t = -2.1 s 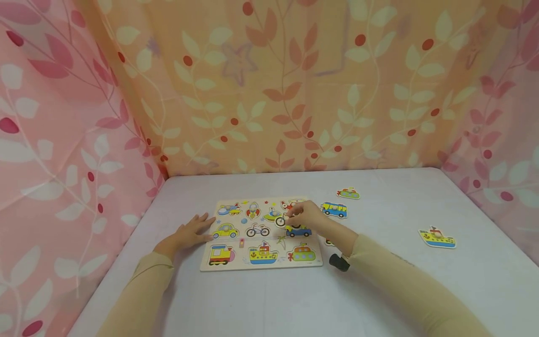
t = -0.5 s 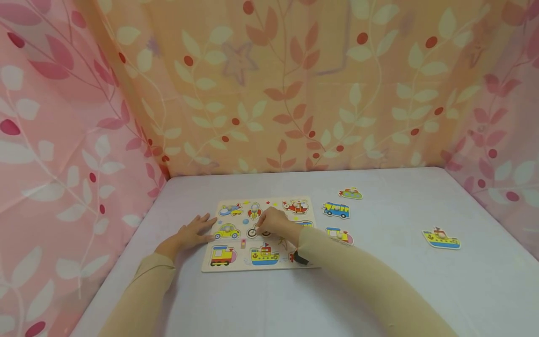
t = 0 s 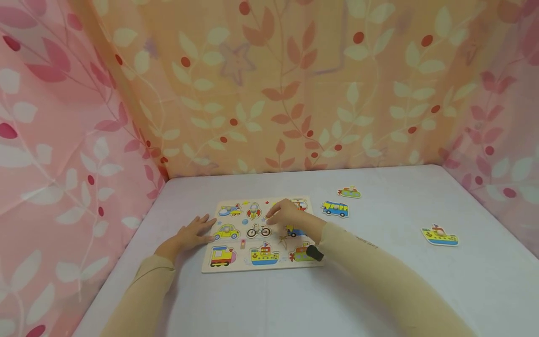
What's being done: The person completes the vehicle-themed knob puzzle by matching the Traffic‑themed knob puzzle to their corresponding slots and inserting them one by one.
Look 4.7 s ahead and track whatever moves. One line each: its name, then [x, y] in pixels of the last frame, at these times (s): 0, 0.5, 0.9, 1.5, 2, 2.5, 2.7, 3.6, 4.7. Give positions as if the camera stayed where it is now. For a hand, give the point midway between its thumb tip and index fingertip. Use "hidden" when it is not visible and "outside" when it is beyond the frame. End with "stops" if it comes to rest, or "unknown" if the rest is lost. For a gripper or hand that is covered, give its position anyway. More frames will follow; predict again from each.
blue bus puzzle piece: [335, 209] [335, 209] [335, 209] [335, 209] [335, 208] [334, 208] [335, 209] [330, 214] [304, 225]
right hand: [266, 221] [296, 215] [317, 210] [335, 207] [336, 207] [336, 208] [337, 209] [330, 213] [304, 224]

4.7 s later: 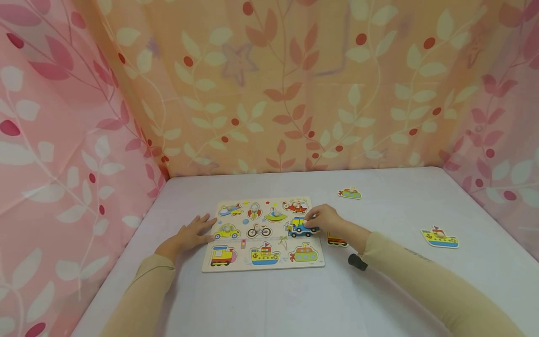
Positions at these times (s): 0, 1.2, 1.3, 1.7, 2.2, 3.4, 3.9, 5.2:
train puzzle piece: [338, 239] [338, 239] [338, 239] [338, 239] [338, 237] [334, 235] [316, 233] [274, 245]
right hand: [304, 224] [312, 219] [318, 220] [331, 227] [338, 233] [333, 236] [315, 235] [273, 246]

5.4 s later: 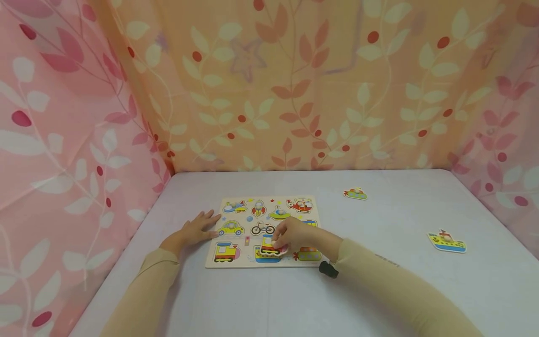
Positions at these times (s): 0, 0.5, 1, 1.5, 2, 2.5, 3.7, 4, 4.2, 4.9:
train puzzle piece: [272, 246] [257, 248] [242, 251] [227, 251] stops
right hand: [271, 247] [255, 249] [239, 253] [227, 252] [224, 252] [223, 254] [286, 230] [304, 229] [315, 227] [354, 220]

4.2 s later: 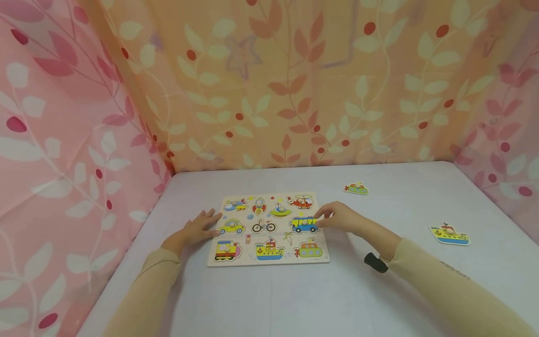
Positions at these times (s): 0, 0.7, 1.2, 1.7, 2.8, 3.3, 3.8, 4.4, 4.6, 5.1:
yellow and blue ship puzzle piece: [450, 235] [450, 235] [450, 235] [450, 235] [449, 236] [428, 232] [394, 230] [372, 228] [368, 226] [351, 227]
right hand: [315, 223] [354, 216] [391, 217] [427, 224] [451, 232] [429, 229] [395, 227] [372, 225] [367, 224] [350, 225]

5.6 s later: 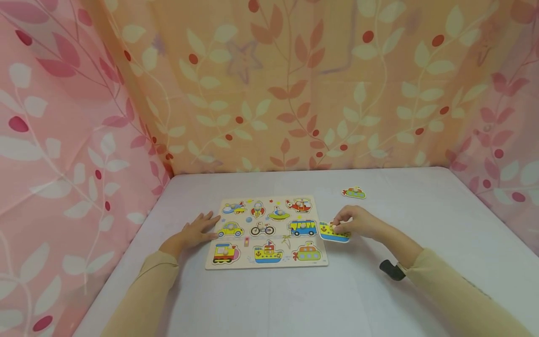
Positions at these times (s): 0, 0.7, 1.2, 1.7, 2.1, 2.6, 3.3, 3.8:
yellow and blue ship puzzle piece: [334, 232] [307, 240] [286, 247] [271, 252] stops
right hand: [332, 230] [306, 237] [284, 243] [270, 251] [263, 252] [272, 244] [326, 207] [354, 192]

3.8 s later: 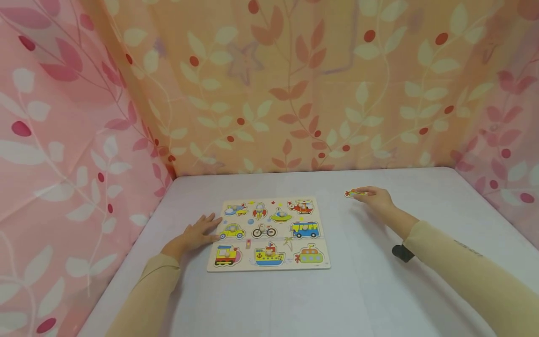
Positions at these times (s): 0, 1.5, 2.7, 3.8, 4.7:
green submarine puzzle piece: [356, 194] [356, 194] [354, 205] [331, 231] [312, 255]
right hand: [356, 193] [360, 192] [355, 202] [329, 230] [311, 250]

